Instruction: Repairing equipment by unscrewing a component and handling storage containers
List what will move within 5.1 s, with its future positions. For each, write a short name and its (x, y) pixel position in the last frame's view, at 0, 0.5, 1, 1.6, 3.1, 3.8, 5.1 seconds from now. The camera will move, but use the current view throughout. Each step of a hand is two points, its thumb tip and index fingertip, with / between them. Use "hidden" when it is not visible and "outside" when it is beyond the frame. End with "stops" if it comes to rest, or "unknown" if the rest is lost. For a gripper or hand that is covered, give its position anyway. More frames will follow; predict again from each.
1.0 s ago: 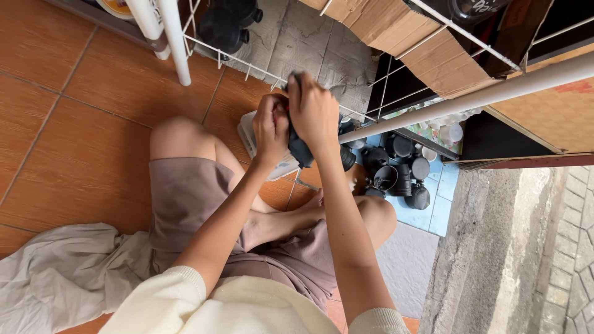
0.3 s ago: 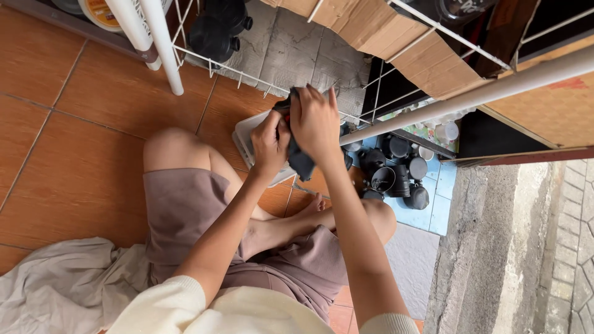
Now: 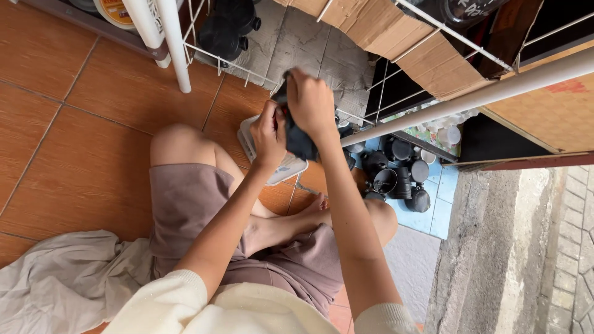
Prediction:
dark blue-grey cloth: (297, 135) (297, 125) (317, 111) (332, 127) (302, 139) (340, 135) (304, 124)
black and red container: (284, 116) (292, 127) (294, 121) (288, 128) stops
right hand: (287, 80)/(288, 77) (307, 116)/(297, 101) (359, 86)/(338, 83) (292, 124)/(287, 102) (294, 72)/(301, 86) (291, 108)/(287, 96) (311, 65)/(313, 75)

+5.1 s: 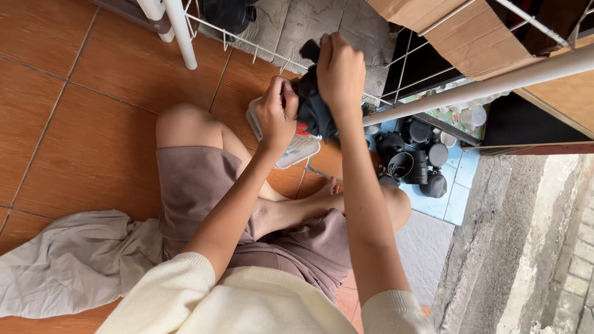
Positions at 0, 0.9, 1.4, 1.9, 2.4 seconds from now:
dark blue-grey cloth: (316, 104) (305, 106) (328, 79) (327, 113) (327, 87)
left hand: (289, 88)/(290, 88) (299, 103)/(291, 87) (293, 87)/(293, 87) stops
right hand: (327, 39)/(328, 51) (300, 41)/(305, 59) (326, 114)/(326, 85) (314, 48)/(318, 62) (321, 118)/(315, 97)

